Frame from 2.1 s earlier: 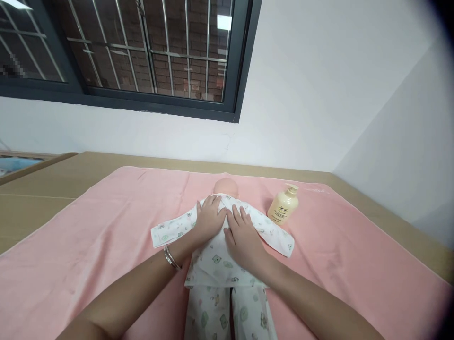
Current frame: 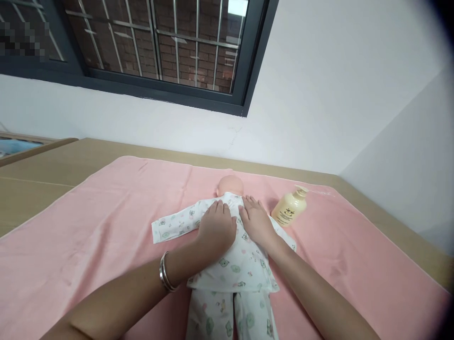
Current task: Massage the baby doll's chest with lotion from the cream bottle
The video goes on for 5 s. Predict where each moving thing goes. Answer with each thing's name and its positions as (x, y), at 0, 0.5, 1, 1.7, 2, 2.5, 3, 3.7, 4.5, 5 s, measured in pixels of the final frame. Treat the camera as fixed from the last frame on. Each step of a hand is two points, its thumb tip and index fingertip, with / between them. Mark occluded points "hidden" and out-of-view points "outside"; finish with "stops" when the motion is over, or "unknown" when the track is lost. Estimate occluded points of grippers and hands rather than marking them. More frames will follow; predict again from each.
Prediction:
left hand: (232, 217)/(228, 205) (229, 210)/(227, 197) (229, 210)/(227, 198) (230, 212)/(233, 203) (231, 219)/(232, 207) (231, 208)/(232, 198) (229, 210)/(228, 199) (231, 213)/(227, 200) (229, 209)/(228, 199) (238, 221)/(232, 208)
right hand: (241, 206)/(241, 197) (237, 213)/(236, 200) (239, 211)/(238, 198) (239, 209)/(237, 200) (238, 217)/(236, 203) (237, 214)/(234, 202) (238, 212)/(237, 197) (240, 213)/(238, 197) (234, 222)/(232, 208) (240, 211)/(238, 199)

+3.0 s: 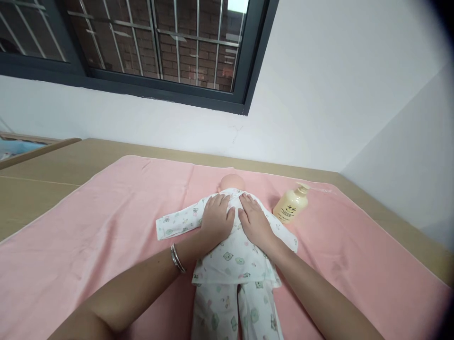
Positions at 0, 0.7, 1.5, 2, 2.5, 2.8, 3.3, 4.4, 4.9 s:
left hand: (231, 207)/(231, 197) (233, 210)/(229, 197) (231, 206)/(230, 196) (240, 218)/(235, 205) (233, 206)/(233, 196) (231, 207)/(233, 197) (234, 214)/(230, 200) (227, 211)/(227, 197) (224, 213)/(225, 197)
right hand: (240, 209)/(239, 195) (242, 210)/(240, 195) (236, 219)/(234, 205) (242, 208)/(240, 196) (240, 208)/(239, 197) (241, 209)/(240, 196) (241, 207)/(241, 194) (236, 214)/(234, 197) (233, 221)/(230, 203)

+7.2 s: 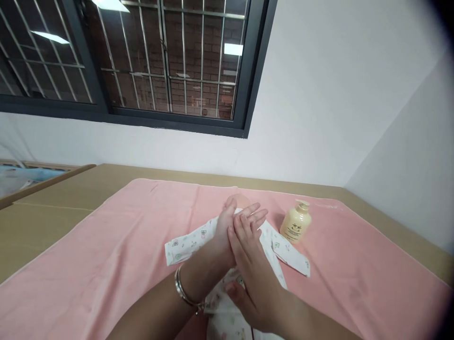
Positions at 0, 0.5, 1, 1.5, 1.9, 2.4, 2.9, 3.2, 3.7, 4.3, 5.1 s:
left hand: (242, 197)/(259, 200) (231, 197)/(262, 197) (269, 236)/(273, 220) (245, 212)/(269, 207) (230, 200)/(235, 201) (242, 233)/(245, 224) (239, 226)/(236, 213) (243, 234)/(241, 221) (239, 228)/(241, 219) stops
right hand: (223, 285)/(232, 231) (237, 269)/(246, 223) (252, 259)/(246, 222) (255, 242)/(258, 217) (240, 233)/(234, 219) (245, 224)/(245, 211) (248, 239)/(246, 229) (248, 226)/(247, 213) (246, 241)/(244, 226) (248, 231)/(246, 217) (248, 234)/(247, 222)

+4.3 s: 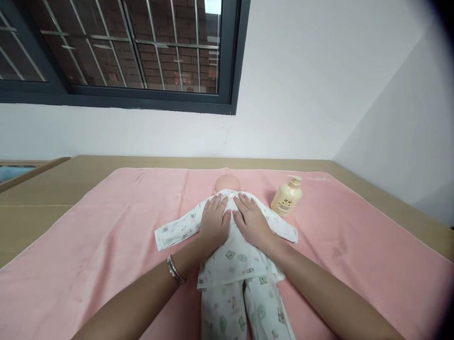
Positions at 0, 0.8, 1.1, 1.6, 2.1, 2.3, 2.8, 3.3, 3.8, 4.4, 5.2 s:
left hand: (227, 211)/(229, 199) (226, 208)/(227, 198) (229, 208)/(230, 196) (237, 221)/(234, 213) (225, 207)/(229, 201) (226, 208)/(226, 197) (225, 208)/(225, 201) (228, 212)/(227, 201) (226, 210)/(229, 209) (230, 212)/(229, 200) (227, 210)/(225, 199)
right hand: (235, 211)/(234, 198) (235, 215)/(235, 202) (235, 221)/(233, 209) (238, 206)/(238, 194) (237, 215)/(234, 213) (236, 207)/(236, 199) (236, 209)/(235, 198) (236, 206)/(235, 195) (237, 218)/(233, 203) (238, 205)/(238, 194) (236, 217)/(232, 206)

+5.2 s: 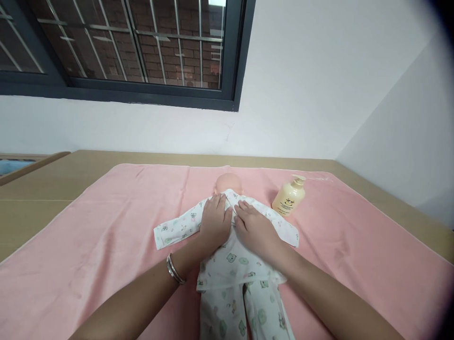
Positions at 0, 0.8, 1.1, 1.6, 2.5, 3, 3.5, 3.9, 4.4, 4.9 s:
left hand: (228, 208)/(226, 197) (230, 212)/(228, 198) (237, 222)/(232, 207) (231, 212)/(229, 202) (238, 220)/(237, 212) (231, 209)/(228, 196) (229, 212)/(225, 198) (229, 215)/(221, 198) (225, 215)/(222, 200) (223, 215)/(223, 199)
right hand: (237, 216)/(233, 205) (236, 208)/(238, 193) (236, 206)/(236, 193) (236, 226)/(235, 208) (238, 219)/(236, 204) (238, 207)/(236, 193) (242, 204)/(240, 193) (250, 204)/(248, 189) (231, 216)/(225, 201) (233, 215)/(226, 198)

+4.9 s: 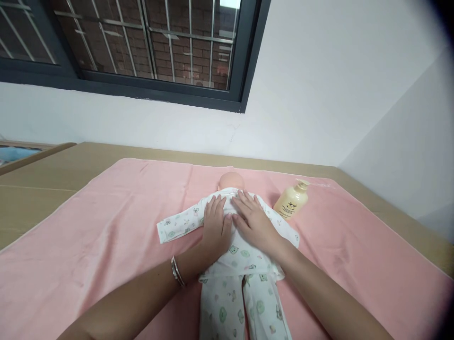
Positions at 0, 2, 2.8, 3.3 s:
left hand: (227, 214)/(227, 198) (253, 188)/(259, 184) (276, 172)/(285, 171) (245, 187)/(256, 186)
right hand: (236, 214)/(230, 197) (286, 256)/(297, 276) (294, 188)/(296, 175) (280, 179)/(287, 174)

